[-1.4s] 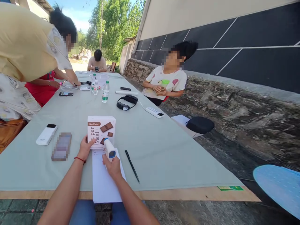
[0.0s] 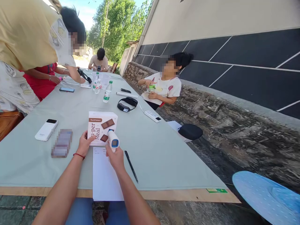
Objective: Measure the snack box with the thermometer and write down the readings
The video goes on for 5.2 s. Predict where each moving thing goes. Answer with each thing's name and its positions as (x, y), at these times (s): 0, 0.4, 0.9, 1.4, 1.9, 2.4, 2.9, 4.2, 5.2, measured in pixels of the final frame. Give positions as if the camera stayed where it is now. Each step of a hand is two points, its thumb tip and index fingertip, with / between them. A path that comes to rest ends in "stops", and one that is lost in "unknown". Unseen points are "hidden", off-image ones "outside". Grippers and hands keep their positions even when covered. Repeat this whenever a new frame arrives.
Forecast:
white and blue infrared thermometer: (113, 141) (114, 141) (114, 141) (114, 141) (114, 140) (117, 141) (117, 141) (130, 152) (131, 146)
right hand: (106, 144)/(106, 148) (106, 144)/(108, 150) (106, 145)/(107, 147) (106, 145)/(106, 147) (107, 144)/(107, 147) (108, 144)/(110, 148) (109, 144)/(109, 148) (116, 160)/(112, 163) (130, 152)/(133, 148)

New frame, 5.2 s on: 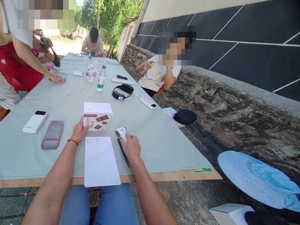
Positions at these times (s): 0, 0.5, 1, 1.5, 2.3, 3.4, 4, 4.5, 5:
black pen: (123, 153) (120, 148) (114, 149) (112, 148) stops
right hand: (122, 140)/(126, 136) (124, 153)/(123, 157) (107, 144)/(106, 143) (101, 144)/(100, 145) (101, 144)/(101, 147) stops

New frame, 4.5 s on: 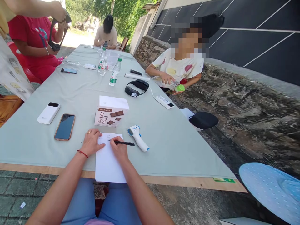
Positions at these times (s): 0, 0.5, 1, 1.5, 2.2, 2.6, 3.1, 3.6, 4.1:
white and blue infrared thermometer: (137, 137) (137, 137) (137, 137) (137, 137) (137, 137) (137, 137) (137, 137) (133, 130) (144, 131)
black pen: (122, 142) (123, 142) (126, 143) (124, 142) (121, 135) (121, 140) (128, 143) (127, 147) (127, 147)
left hand: (103, 144)/(102, 138) (103, 144)/(102, 137) (102, 144)/(102, 137) (102, 144)/(102, 137) (102, 142)/(100, 135) (100, 140)/(99, 134) (99, 138)/(98, 133) (96, 131)/(93, 127) (102, 121)/(97, 109)
right hand: (112, 140)/(112, 142) (112, 140)/(113, 143) (114, 140)/(115, 142) (114, 140)/(114, 143) (116, 139)/(122, 148) (119, 146)/(121, 153) (127, 146)/(129, 150) (128, 134)/(134, 132) (136, 132)/(134, 133)

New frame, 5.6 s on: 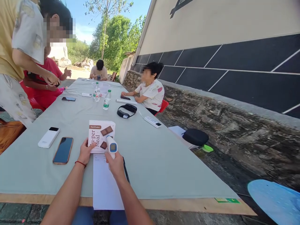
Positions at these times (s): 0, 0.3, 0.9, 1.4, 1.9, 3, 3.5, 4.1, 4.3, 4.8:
white and blue infrared thermometer: (112, 146) (111, 142) (110, 141) (109, 141) (110, 141) (111, 141) stops
right hand: (106, 152)/(107, 155) (104, 147)/(105, 150) (104, 146)/(104, 148) (103, 146)/(104, 147) (104, 145)/(104, 147) (105, 146)/(104, 147) (105, 146)/(105, 148) (106, 146)/(106, 147) stops

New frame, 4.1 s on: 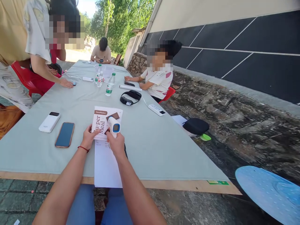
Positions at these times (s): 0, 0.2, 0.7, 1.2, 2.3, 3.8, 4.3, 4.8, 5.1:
white and brown Super Meal snack box: (107, 123) (107, 123) (107, 123) (108, 123) (105, 121) hidden (99, 109) (103, 115) (104, 117)
white and blue infrared thermometer: (114, 127) (115, 127) (115, 127) (117, 127) (128, 154) (140, 142) (143, 147) stops
black pen: (126, 151) (126, 151) (126, 151) (126, 151) (126, 151) (126, 151) (126, 151) (127, 149) (142, 151)
right hand: (107, 132)/(107, 133) (108, 132)/(107, 132) (108, 131)/(107, 131) (109, 132)/(109, 132) (114, 165)/(110, 163) (138, 147)/(142, 143) (133, 149)/(134, 149) (128, 156)/(127, 160) (132, 148)/(133, 150)

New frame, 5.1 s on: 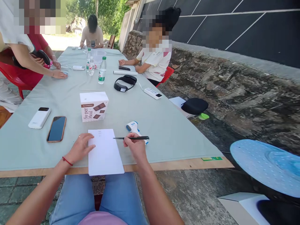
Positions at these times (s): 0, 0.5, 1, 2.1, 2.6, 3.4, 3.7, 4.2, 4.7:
black pen: (132, 138) (118, 139) (115, 139) (114, 139) (114, 139) (114, 139) (115, 139) (119, 138) (122, 130)
left hand: (94, 145)/(94, 137) (105, 158)/(104, 146) (106, 158)/(104, 147) (106, 158)/(104, 145) (105, 158)/(103, 147) (105, 158)/(103, 146) (105, 158)/(103, 146) (105, 157)/(103, 146) (101, 151)/(99, 141)
right hand: (124, 137)/(126, 138) (106, 136)/(106, 136) (104, 139)/(104, 140) (103, 140)/(103, 140) (104, 139)/(103, 140) (104, 140)/(104, 140) (106, 139)/(105, 140) (107, 138)/(107, 138) (114, 139)/(121, 145)

